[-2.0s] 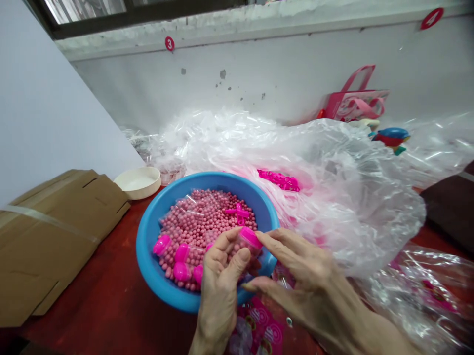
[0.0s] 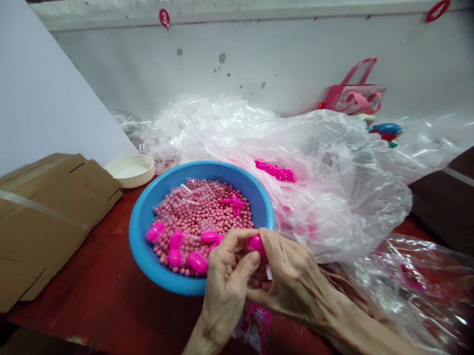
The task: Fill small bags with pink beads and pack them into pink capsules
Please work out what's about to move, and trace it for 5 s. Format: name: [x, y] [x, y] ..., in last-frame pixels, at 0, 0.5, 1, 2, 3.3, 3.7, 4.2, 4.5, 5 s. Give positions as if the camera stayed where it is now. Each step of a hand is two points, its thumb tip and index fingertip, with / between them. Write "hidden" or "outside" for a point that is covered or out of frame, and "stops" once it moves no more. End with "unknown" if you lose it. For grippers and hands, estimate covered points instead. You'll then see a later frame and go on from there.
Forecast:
clear container of pink beads: [254, 264] [234, 243] [227, 248] [232, 251] [237, 249] [237, 249] [237, 249] hidden hidden
pink hinged cap: [256, 245] [237, 227] [230, 232] [227, 250] stops
clear container of pink beads: hidden hidden hidden hidden [214, 197] [215, 194] [213, 209] [212, 219] [211, 235]
pink hinged cap: [230, 202] [230, 202] [230, 202] [228, 203] [234, 203] [232, 198] [244, 207] [242, 214] [223, 214]
left hand: [260, 250]/[264, 234] [243, 243]/[239, 218] [234, 241]/[238, 224] [229, 235]/[245, 237] [222, 198]/[220, 195] [220, 205]/[218, 188] [226, 210]/[219, 203] [223, 220]/[219, 211] [217, 235]/[217, 222]
right hand: [254, 264]/[253, 257] [235, 269]/[240, 210] [223, 257]/[232, 228] [233, 210]/[233, 205] [231, 205]/[231, 200] [226, 201]/[234, 202] [246, 191]/[238, 199] [243, 199]/[225, 201] [223, 216]/[221, 224]

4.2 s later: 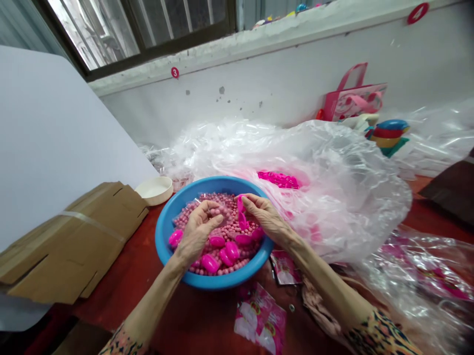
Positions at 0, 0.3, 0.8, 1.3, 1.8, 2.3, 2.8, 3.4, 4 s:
clear container of pink beads: [217, 215] [216, 223] [216, 236] [215, 237] [216, 240] stops
pink hinged cap: [241, 212] [240, 217] [221, 217] [219, 219] [212, 226] [207, 227] [209, 227] [210, 227] [213, 226]
left hand: [227, 215]/[222, 210] [225, 223]/[222, 216] [221, 235]/[221, 225] [220, 237]/[221, 227] [222, 238]/[222, 224] [220, 239]/[222, 228] [221, 237]/[223, 228] [214, 235]/[211, 219] [216, 233]/[212, 219]
right hand: [241, 198]/[238, 206] [239, 205]/[228, 208] [223, 218]/[223, 227] [222, 221]/[230, 222] [227, 230]/[209, 222] [223, 234]/[210, 224] [215, 247]/[214, 226] [210, 250]/[212, 227] [212, 258]/[219, 219]

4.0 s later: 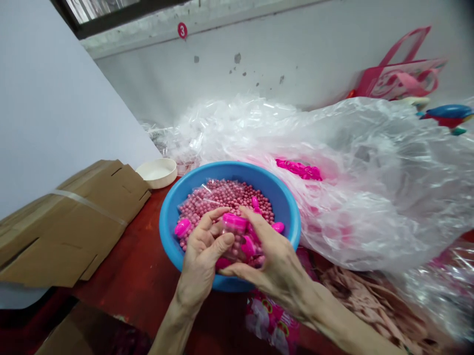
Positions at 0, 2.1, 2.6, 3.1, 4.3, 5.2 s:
clear container of pink beads: [233, 240] hidden hidden outside [251, 251] [246, 227]
pink hinged cap: [235, 222] hidden hidden [368, 345] [251, 234] [259, 235]

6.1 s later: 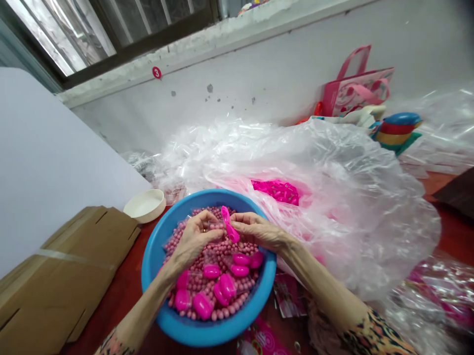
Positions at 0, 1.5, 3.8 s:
clear container of pink beads: [216, 228] [210, 286] hidden
pink hinged cap: [230, 225] [217, 269] outside
left hand: [223, 230]/[219, 227] [222, 284]/[224, 270] unknown
right hand: [227, 223]/[226, 230] [224, 279]/[212, 270] [339, 329]/[324, 325]

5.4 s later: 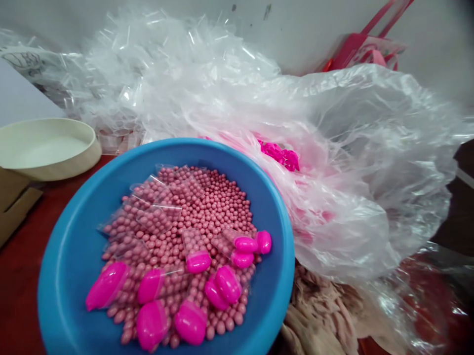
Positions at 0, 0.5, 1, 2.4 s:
pink hinged cap: hidden hidden [317, 351] outside

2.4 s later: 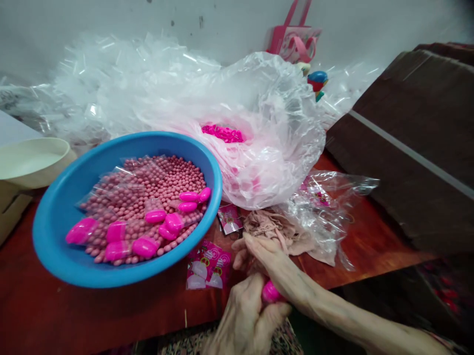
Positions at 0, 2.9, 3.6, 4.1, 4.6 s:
clear container of pink beads: hidden hidden [239, 298] [227, 288] hidden
pink hinged cap: [271, 292] [257, 272] [247, 286] [227, 267] [223, 273]
left hand: [278, 306]/[277, 278] [255, 278]/[259, 260] [258, 301]/[255, 299] [238, 275]/[234, 252] unknown
right hand: [242, 236]/[234, 260] [234, 228]/[234, 246] [245, 296]/[241, 288] [232, 312]/[224, 252] [234, 284]/[228, 249]

